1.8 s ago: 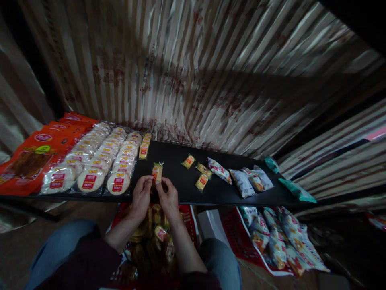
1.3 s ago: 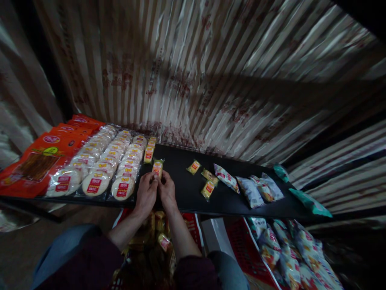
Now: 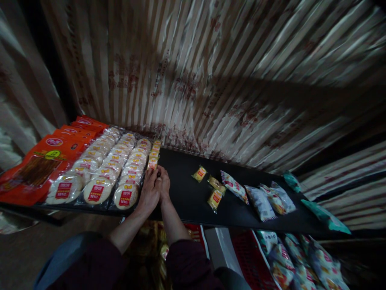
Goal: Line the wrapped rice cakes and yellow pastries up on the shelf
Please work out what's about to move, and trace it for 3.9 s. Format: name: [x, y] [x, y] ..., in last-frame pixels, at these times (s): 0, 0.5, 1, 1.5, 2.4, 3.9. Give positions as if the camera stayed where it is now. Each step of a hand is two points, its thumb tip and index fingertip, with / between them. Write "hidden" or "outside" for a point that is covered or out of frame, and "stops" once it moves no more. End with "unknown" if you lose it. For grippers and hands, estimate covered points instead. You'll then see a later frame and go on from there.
left hand: [158, 179]/[158, 170] [158, 177]/[157, 168] [157, 176]/[157, 167] [157, 176]/[156, 168] [158, 177]/[158, 169] [159, 221]/[165, 215]
right hand: [156, 175]/[155, 167] [155, 173]/[155, 165] [155, 172]/[155, 165] [155, 173]/[155, 166] [157, 176]/[155, 167] [160, 213]/[155, 201]

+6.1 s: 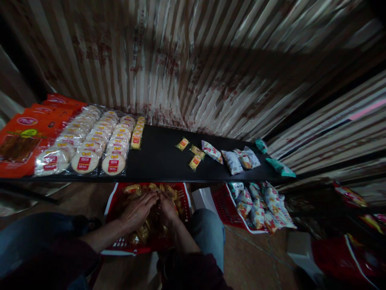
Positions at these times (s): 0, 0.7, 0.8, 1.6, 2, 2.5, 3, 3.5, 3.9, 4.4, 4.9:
yellow wrapped pastry with red label: hidden [157, 195] [156, 195] [157, 172] [156, 168] [151, 162] [150, 160] [149, 158] [152, 155] [151, 153] [148, 150]
left hand: [147, 206]/[160, 199] [151, 198]/[159, 193] [151, 195]/[158, 190] [155, 179]/[156, 171] [155, 170]/[154, 167] [145, 163]/[147, 159] [146, 162]/[147, 160] [146, 161]/[147, 158] [148, 158]/[146, 156] [145, 158]/[147, 155] [142, 157]/[147, 154]
right hand: [158, 192]/[156, 193] [161, 190]/[158, 184] [162, 190]/[159, 183] [161, 179]/[162, 167] [160, 173]/[162, 162] [158, 167]/[159, 159] [155, 166]/[152, 162] [149, 165]/[150, 160] [158, 164]/[158, 158] [156, 159]/[154, 157] [148, 157]/[148, 153]

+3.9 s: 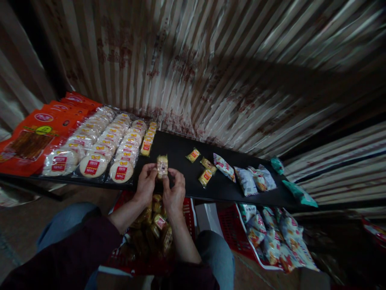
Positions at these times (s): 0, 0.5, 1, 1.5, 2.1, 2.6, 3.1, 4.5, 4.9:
yellow wrapped pastry with red label: [162, 166] [161, 163] [158, 159] [152, 154] [143, 152] [143, 153] [143, 153] [143, 156] [143, 156]
left hand: [158, 169]/[156, 167] [156, 169]/[157, 166] [153, 169]/[158, 165] [153, 167]/[155, 158] [152, 164]/[152, 153] [153, 164]/[155, 154] [152, 163]/[154, 155] [143, 205]/[148, 206] [135, 209]/[142, 195]
right hand: [168, 177]/[168, 171] [167, 172]/[165, 168] [158, 168]/[158, 163] [154, 163]/[153, 157] [150, 160]/[149, 153] [151, 160]/[149, 158] [151, 161]/[148, 158] [149, 210]/[145, 207] [147, 213]/[145, 199]

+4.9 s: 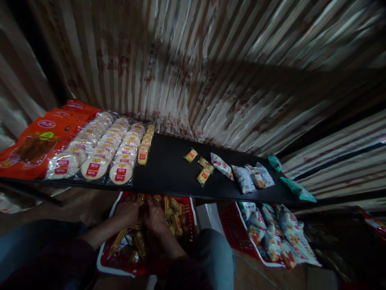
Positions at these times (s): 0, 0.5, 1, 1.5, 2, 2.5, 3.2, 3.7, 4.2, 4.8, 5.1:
yellow wrapped pastry with red label: hidden hidden [152, 210] [162, 200] [165, 202] [158, 200] [164, 192] [169, 180] [175, 179] [171, 175] [167, 173]
left hand: [136, 208]/[143, 195] [145, 208]/[149, 205] [156, 203]/[155, 205] [159, 197]/[159, 203] [158, 199]/[162, 195] [157, 189]/[160, 184] [158, 191]/[162, 178] [165, 185]/[158, 180] [169, 185]/[164, 185] [166, 180]/[166, 179] [164, 179]/[163, 178]
right hand: [147, 212]/[145, 198] [150, 213]/[147, 206] [158, 205]/[155, 201] [170, 198]/[168, 193] [168, 206]/[167, 204] [163, 212]/[159, 218] [174, 199]/[174, 202] [186, 186]/[180, 182] [179, 182]/[178, 181] [175, 179]/[175, 179] [171, 177]/[170, 178]

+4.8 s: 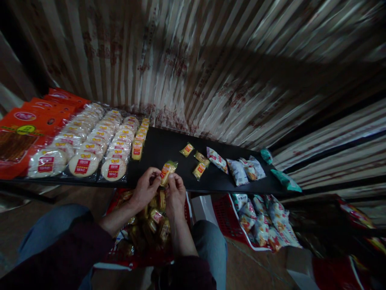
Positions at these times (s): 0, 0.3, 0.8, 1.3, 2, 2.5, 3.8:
yellow wrapped pastry with red label: [167, 172] [162, 170] [155, 166] [155, 165] [154, 164] [152, 165] [150, 162]
left hand: [161, 177]/[161, 176] [160, 176]/[159, 174] [152, 171]/[152, 173] [153, 170]/[154, 169] [153, 171]/[153, 167] [151, 171]/[151, 168] [142, 173]/[148, 167]
right hand: [171, 175]/[171, 176] [166, 173]/[166, 175] [156, 173]/[158, 170] [159, 174]/[159, 169] [155, 173]/[157, 168] [156, 173]/[155, 168] [149, 170]/[150, 165]

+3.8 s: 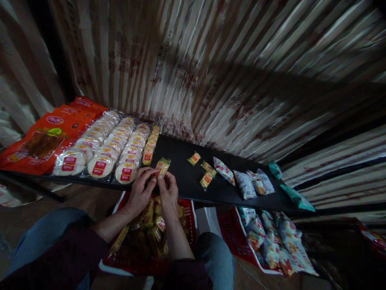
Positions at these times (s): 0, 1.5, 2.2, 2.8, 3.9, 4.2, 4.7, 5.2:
yellow wrapped pastry with red label: [162, 168] [149, 160] [149, 159] [150, 156] [146, 164] stops
left hand: [154, 178]/[159, 173] [146, 176]/[153, 169] [147, 172]/[150, 162] [149, 168]/[150, 153] [142, 220]/[154, 212] [134, 226]/[142, 215] [143, 221]/[150, 211] [159, 206]/[158, 206]
right hand: [161, 175]/[161, 172] [151, 169]/[151, 161] [158, 165]/[158, 158] [160, 153]/[155, 150] [155, 212]/[150, 204] [142, 225]/[139, 217] [150, 216]/[147, 211] [161, 210]/[156, 207]

